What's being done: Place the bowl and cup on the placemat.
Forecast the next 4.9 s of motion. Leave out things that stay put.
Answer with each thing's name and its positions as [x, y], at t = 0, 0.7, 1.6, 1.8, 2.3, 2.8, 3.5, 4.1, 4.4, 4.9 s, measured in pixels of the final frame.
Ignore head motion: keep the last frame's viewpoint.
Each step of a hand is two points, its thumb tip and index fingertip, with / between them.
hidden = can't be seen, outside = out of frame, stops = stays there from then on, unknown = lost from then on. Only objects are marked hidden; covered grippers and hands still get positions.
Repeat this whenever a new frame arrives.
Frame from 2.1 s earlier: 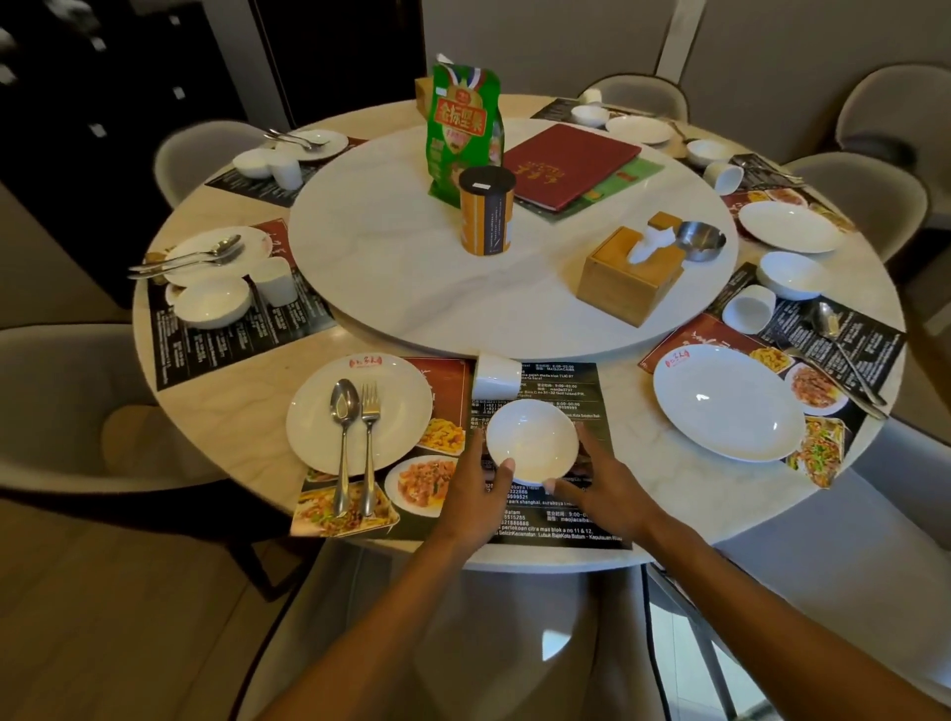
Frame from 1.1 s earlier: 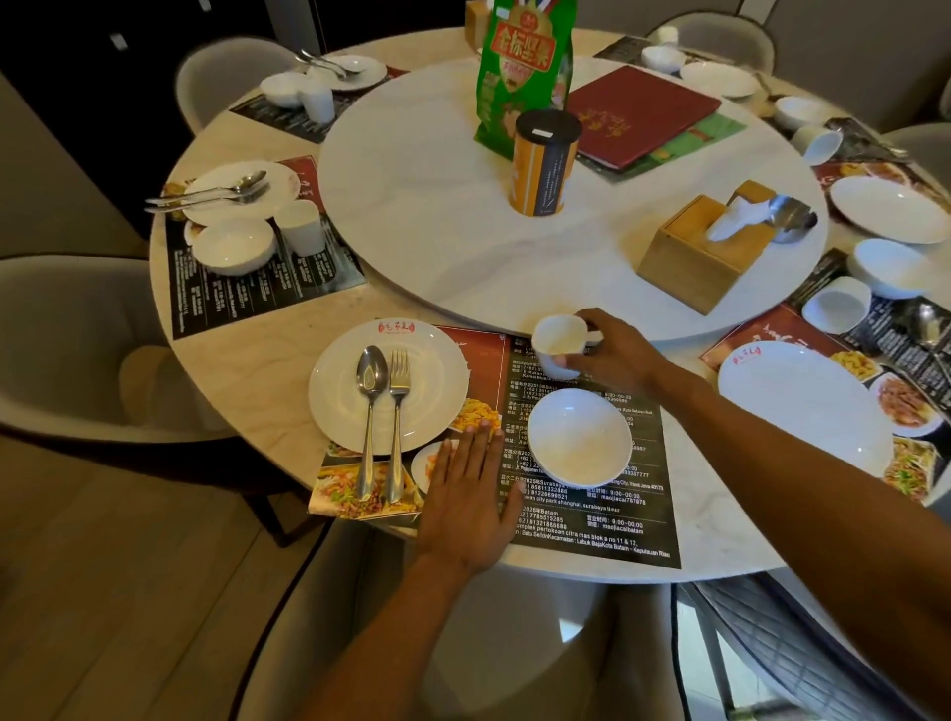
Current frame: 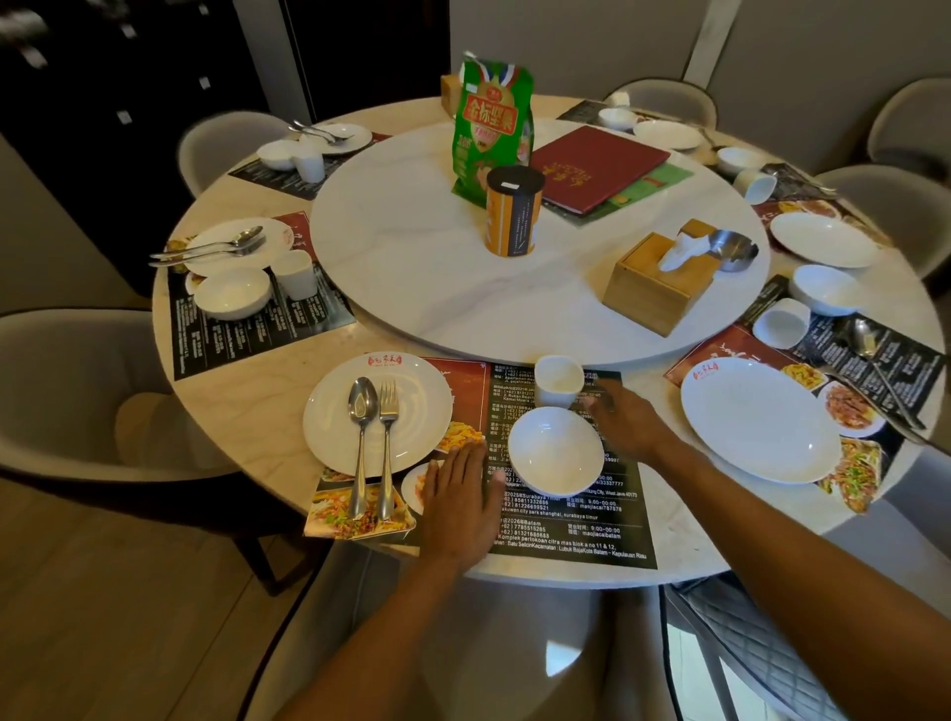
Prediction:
white plate with red logo: [377, 413] [377, 413] [377, 413] [376, 412] [390, 415] [419, 436] stops
metal spoon: [361, 442] [361, 442] [361, 442] [361, 442] [361, 442] [361, 442] [391, 452] [396, 451] [399, 455] [403, 459]
metal fork: [386, 444] [386, 444] [386, 444] [386, 444] [386, 444] [386, 444] [415, 453] [420, 451] [421, 451] [427, 478]
left hand: [502, 468]/[483, 437] [496, 498]/[478, 452] [446, 479]/[446, 449] [336, 441]/[329, 413] [327, 443]/[320, 405] [352, 459]/[352, 419] [396, 486]/[404, 444] [401, 488]/[408, 447] [401, 492]/[409, 451] [431, 467]/[435, 426]
right hand: [584, 398]/[588, 379] [551, 398]/[580, 344] [459, 420]/[459, 382] [421, 428]/[432, 392] [423, 456]/[449, 405] [460, 478]/[486, 438] [409, 492]/[420, 444] [413, 490]/[421, 446] [418, 488]/[422, 450] [437, 466]/[450, 431]

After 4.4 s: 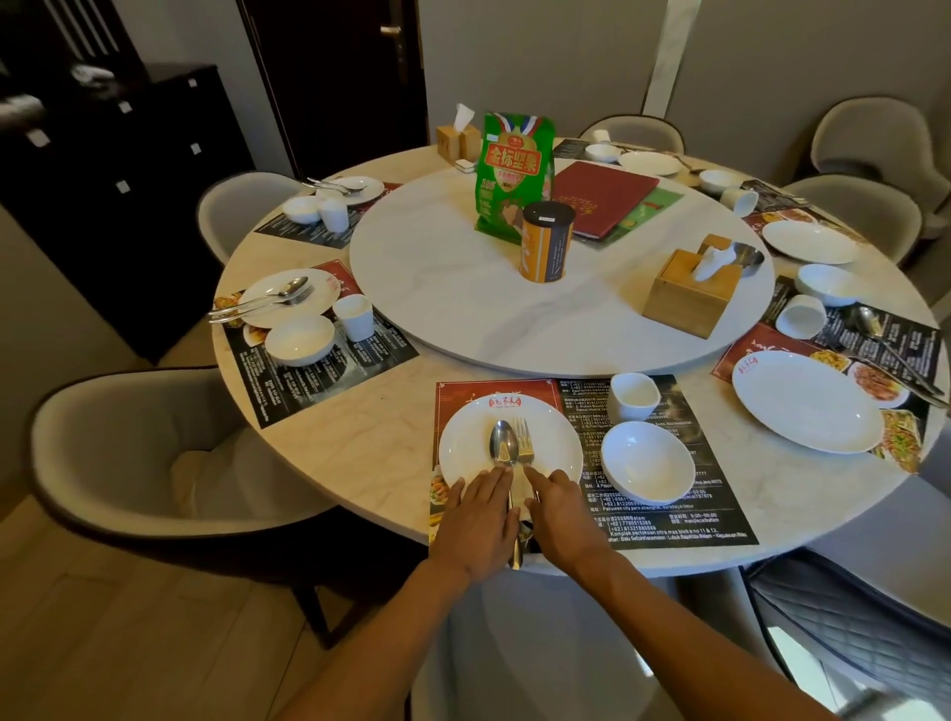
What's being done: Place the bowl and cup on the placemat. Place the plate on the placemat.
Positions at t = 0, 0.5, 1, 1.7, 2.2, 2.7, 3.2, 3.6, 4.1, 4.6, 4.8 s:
metal fork: [526, 464] [533, 486] stops
metal fork: [896, 376] [896, 376] [896, 376] [896, 376] [896, 376] [873, 361] [896, 369] [925, 401] [839, 412] [819, 428] [815, 430]
metal spoon: [896, 348] [896, 348] [896, 348] [896, 348] [896, 348] [896, 348] [896, 348] [885, 351] [906, 366] [870, 407] [850, 417]
left hand: [519, 503]/[512, 466] [552, 474]/[542, 438] [903, 473]/[874, 422] outside outside [901, 359]/[864, 355] [912, 369]/[903, 366] [941, 402]/[942, 397] [861, 408]/[848, 412] [843, 414]/[815, 415] [839, 419]/[812, 417]
right hand: [529, 498]/[524, 463] [558, 472]/[559, 440] outside outside outside outside outside/[935, 343] [886, 345]/[880, 345] [901, 362]/[908, 363] [863, 401]/[862, 390] [841, 409]/[842, 399]

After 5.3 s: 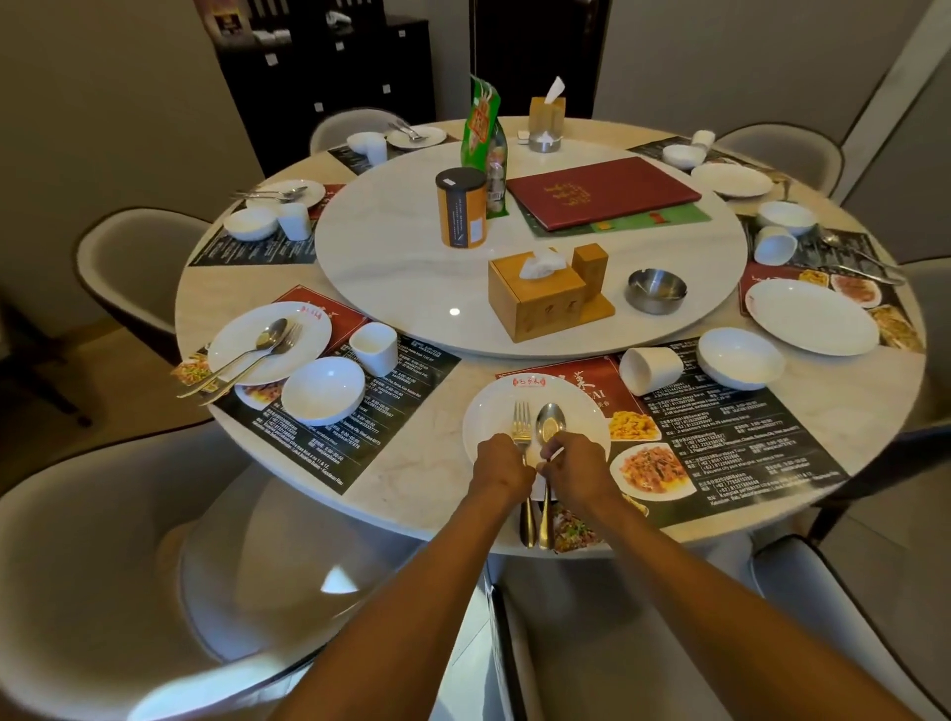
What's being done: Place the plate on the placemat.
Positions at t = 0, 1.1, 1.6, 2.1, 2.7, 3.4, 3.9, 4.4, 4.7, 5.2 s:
metal fork: [525, 465] [590, 468] stops
metal spoon: [548, 468] [613, 462] stops
white plate with red logo: [536, 431] [582, 437] [573, 430] stops
small white bowl: [740, 357] [740, 357] [740, 357] [743, 358] [739, 398] [744, 417] stops
small white cup: [651, 370] [651, 370] [651, 370] [651, 370] [651, 370] [651, 370] [641, 369] [701, 351] stops
left hand: [529, 456]/[518, 445] [547, 463]/[528, 445] [614, 448]/[582, 426] [749, 382]/[719, 363] [741, 418]/[712, 391] [762, 490]/[701, 455] [739, 493]/[689, 462] [742, 494]/[692, 462] [743, 494]/[693, 464] [753, 524]/[743, 495]
right hand: [539, 463]/[541, 454] [659, 452]/[643, 427] [696, 436]/[685, 416] [781, 364]/[785, 343] [778, 407]/[772, 375] [748, 384]/[747, 346] [647, 396]/[627, 343] [704, 369]/[698, 332] [703, 371]/[695, 327] [701, 422]/[684, 401]

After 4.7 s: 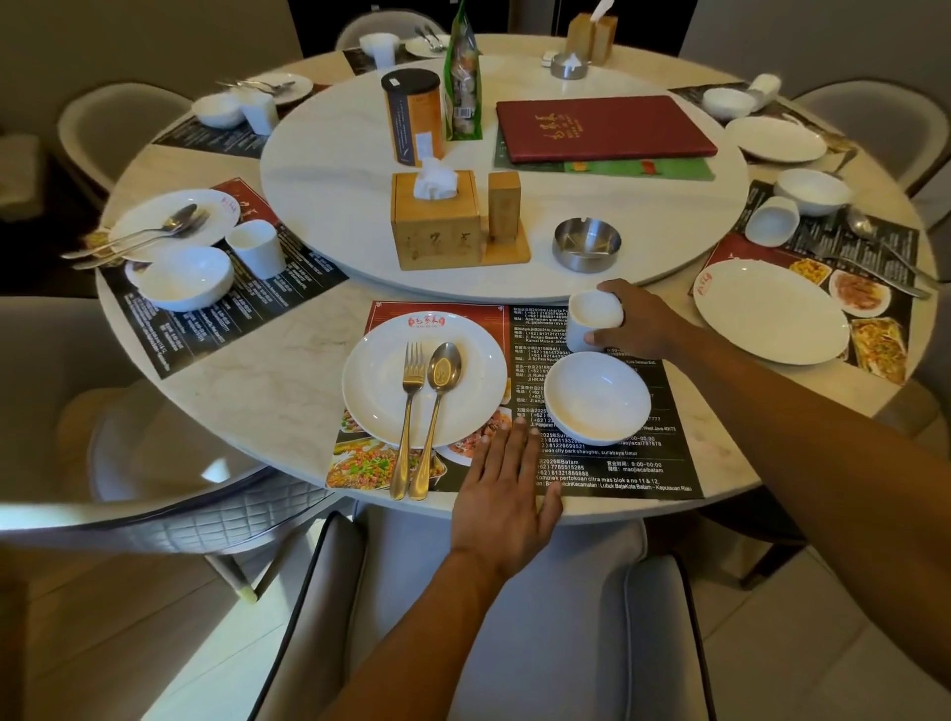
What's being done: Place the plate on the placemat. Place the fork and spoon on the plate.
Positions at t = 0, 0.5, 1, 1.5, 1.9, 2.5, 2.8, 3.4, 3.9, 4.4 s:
left hand: [557, 480]/[530, 438] [493, 505]/[503, 473] [398, 430]/[400, 392] [395, 430]/[402, 396] [407, 432]/[412, 392] [598, 336]/[603, 271] [929, 516]/[875, 390] outside outside outside
right hand: [585, 340]/[601, 290] [500, 383]/[496, 357] [421, 427]/[431, 389] [430, 428]/[440, 392] [429, 429]/[451, 384] [658, 349]/[702, 276] outside outside outside outside

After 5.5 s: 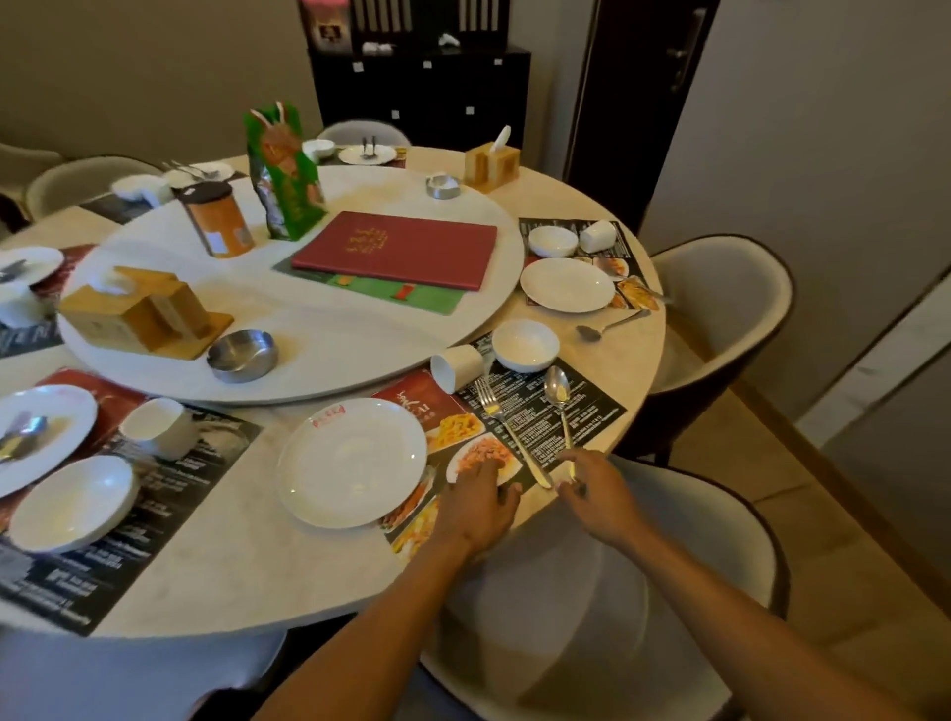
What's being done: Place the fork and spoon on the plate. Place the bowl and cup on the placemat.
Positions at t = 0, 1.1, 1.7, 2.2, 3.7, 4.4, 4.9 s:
metal fork: [510, 430] [509, 443] [366, 477] [361, 487] stops
metal spoon: [563, 418] [559, 425] [457, 465] [406, 468] [384, 467] stops
left hand: [519, 481]/[504, 462] [518, 443]/[522, 448] [375, 483]/[381, 487] [371, 493]/[346, 481] [432, 442]/[423, 429] [526, 379]/[501, 367] [525, 362]/[505, 342]
right hand: [555, 483]/[555, 457] [552, 431]/[562, 433] [453, 471]/[460, 467] [396, 475]/[403, 467] [461, 444]/[451, 420] [568, 366]/[561, 344] [550, 340]/[540, 320]

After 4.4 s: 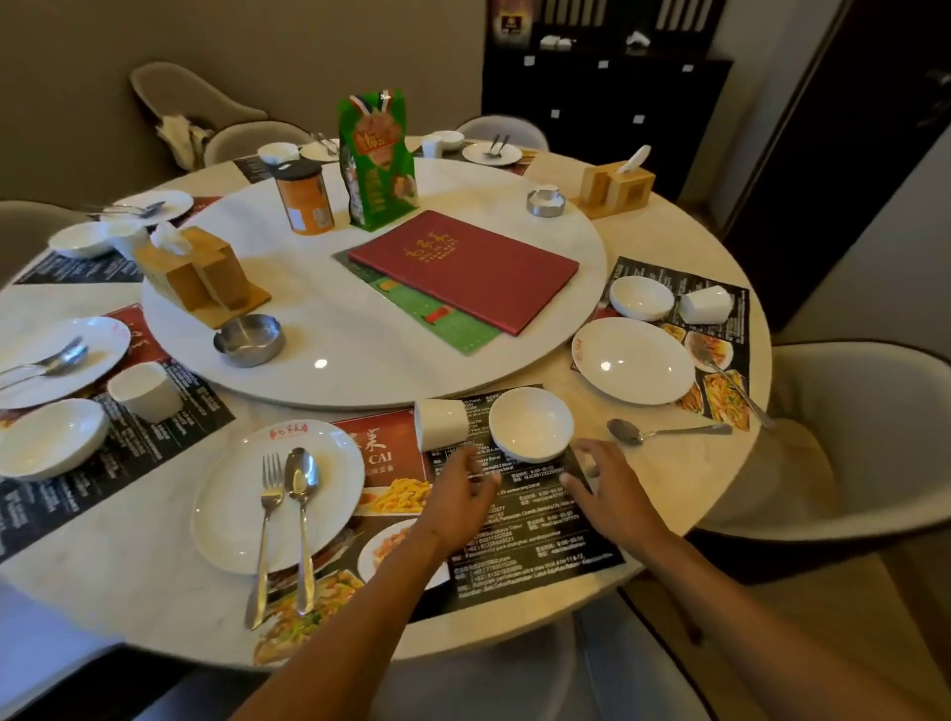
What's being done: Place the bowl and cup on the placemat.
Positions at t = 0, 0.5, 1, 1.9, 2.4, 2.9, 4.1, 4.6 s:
small white bowl: [530, 424] [531, 433] [510, 486] [515, 499] stops
small white cup: [441, 424] [441, 424] [441, 424] [441, 424] [441, 424] [425, 424] [494, 420] [495, 421]
left hand: [498, 473]/[481, 444] [509, 450]/[498, 416] [489, 508]/[471, 468] [490, 519]/[470, 476] [441, 529]/[410, 493] stops
right hand: [561, 475]/[567, 442] [558, 431]/[561, 399] [543, 485]/[541, 443] [546, 498]/[545, 453] [468, 438]/[465, 386] [417, 453]/[418, 399] [493, 438]/[490, 393] [493, 441]/[500, 381]

